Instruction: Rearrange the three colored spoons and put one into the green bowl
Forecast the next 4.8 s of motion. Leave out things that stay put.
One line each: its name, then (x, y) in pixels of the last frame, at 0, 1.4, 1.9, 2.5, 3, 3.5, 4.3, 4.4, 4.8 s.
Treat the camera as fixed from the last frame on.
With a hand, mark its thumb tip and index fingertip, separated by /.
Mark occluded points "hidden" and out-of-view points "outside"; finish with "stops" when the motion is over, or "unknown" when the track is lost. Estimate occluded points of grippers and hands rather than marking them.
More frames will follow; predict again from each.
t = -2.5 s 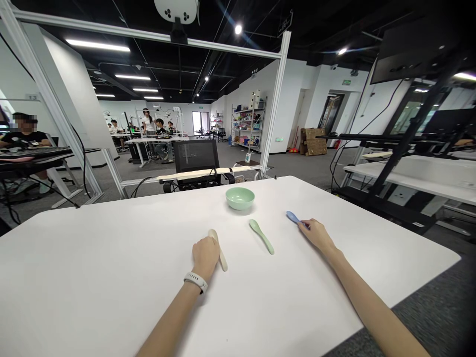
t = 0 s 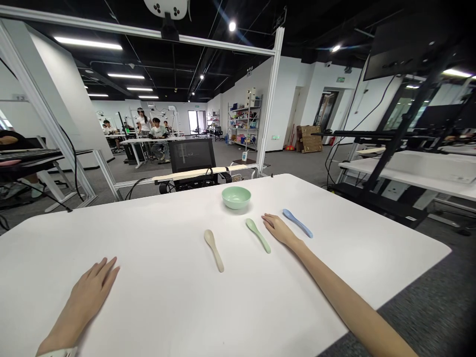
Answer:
beige spoon: (214, 250) (233, 206) (236, 198) (240, 201) (240, 201) (240, 201) (237, 200) (237, 200) (247, 193)
left hand: (114, 271)/(113, 260) (116, 272)/(115, 260) (115, 272)/(116, 260) (116, 272)/(114, 261) (116, 272)/(112, 261) (115, 272)/(114, 260) (116, 270)/(114, 260) (116, 271)/(115, 260) (133, 261)/(135, 249)
right hand: (265, 221)/(260, 218) (235, 213)/(233, 210) (239, 198)/(239, 200) (249, 196)/(247, 196) (264, 223)/(259, 218) (264, 223)/(260, 220) (237, 199)/(237, 202) (237, 200)/(236, 201) (246, 193)/(245, 190)

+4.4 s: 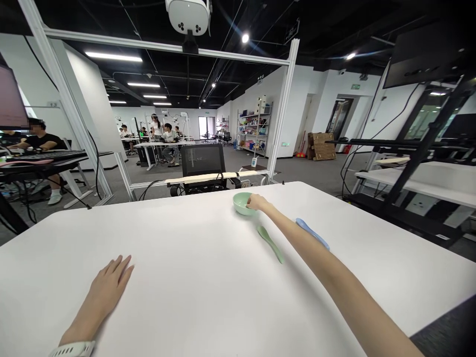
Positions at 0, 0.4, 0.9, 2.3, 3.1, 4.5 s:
beige spoon: (248, 206) (259, 199) (277, 233) (269, 239) stops
green spoon: (270, 243) (270, 243) (271, 243) (231, 253) stops
left hand: (129, 269)/(128, 258) (146, 261)/(147, 249) (274, 257)/(269, 240) (242, 275)/(240, 247) (244, 275)/(240, 248) (246, 273)/(240, 248)
right hand: (248, 206)/(247, 207) (258, 199)/(257, 196) (278, 234)/(276, 228) (271, 241)/(268, 235) stops

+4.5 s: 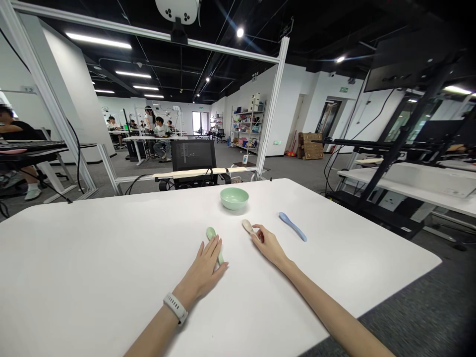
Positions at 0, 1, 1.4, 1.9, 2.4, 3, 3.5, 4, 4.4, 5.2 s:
beige spoon: (252, 233) (253, 236) (253, 236) (253, 236) (254, 229) (235, 199) (238, 202) stops
left hand: (228, 263)/(224, 240) (132, 247)/(130, 234) (114, 260)/(113, 251) stops
right hand: (252, 234)/(251, 228) (260, 220)/(256, 216) (260, 223)/(255, 220) (260, 223)/(255, 220) (257, 232)/(252, 226) (240, 196)/(238, 201) (240, 194)/(239, 193) (260, 222)/(256, 217) (262, 224)/(257, 221) (253, 198)/(249, 197)

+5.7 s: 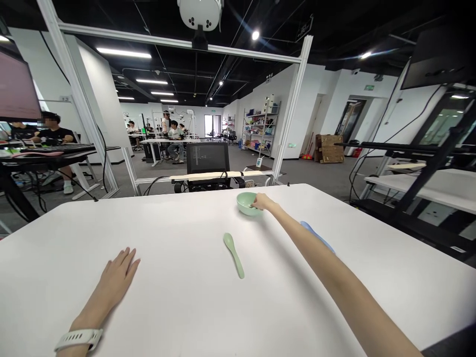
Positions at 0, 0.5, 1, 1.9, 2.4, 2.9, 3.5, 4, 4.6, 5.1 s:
beige spoon: (251, 205) (270, 214) (272, 239) stops
green spoon: (234, 254) (234, 254) (234, 254) (234, 254) (234, 254) (234, 254) (233, 250) (256, 231) (307, 232) (308, 232)
blue spoon: (317, 235) (317, 235) (317, 235) (317, 235) (317, 235) (311, 229) (219, 252) (230, 257) (233, 255) (235, 253)
left hand: (135, 261)/(134, 251) (134, 261)/(133, 251) (134, 260)/(131, 250) (136, 260)/(132, 250) (135, 260)/(132, 250) (161, 249)/(163, 241) (221, 239)/(216, 260) (225, 246)/(226, 260) (227, 246)/(229, 258) (236, 253)/(229, 247)
right hand: (250, 206)/(253, 209) (267, 213)/(271, 218) (272, 239)/(271, 245) (271, 238)/(270, 245) (281, 233)/(279, 234) (305, 230)/(305, 234) (222, 249)/(224, 248) (257, 238)/(253, 227) (309, 237)/(304, 229) (311, 235)/(307, 229)

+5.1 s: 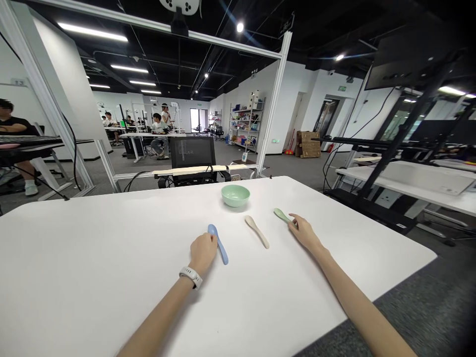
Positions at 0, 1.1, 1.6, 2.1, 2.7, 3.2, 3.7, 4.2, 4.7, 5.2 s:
left hand: (221, 243)/(214, 239) (222, 244)/(215, 239) (221, 242)/(214, 238) (221, 242)/(214, 237) (161, 231)/(161, 246) (102, 244)/(103, 260) unknown
right hand: (289, 222)/(286, 216) (289, 222)/(285, 219) (289, 222)/(286, 219) (290, 221)/(287, 218) (314, 264)/(297, 263) unknown

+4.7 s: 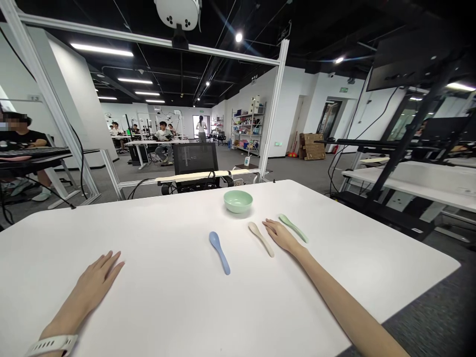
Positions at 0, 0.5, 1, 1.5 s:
beige spoon: (261, 239) (260, 236) (252, 201) (240, 203)
right hand: (268, 227)/(261, 224) (261, 242)/(262, 243) (254, 205)/(252, 204) (238, 202)/(240, 204)

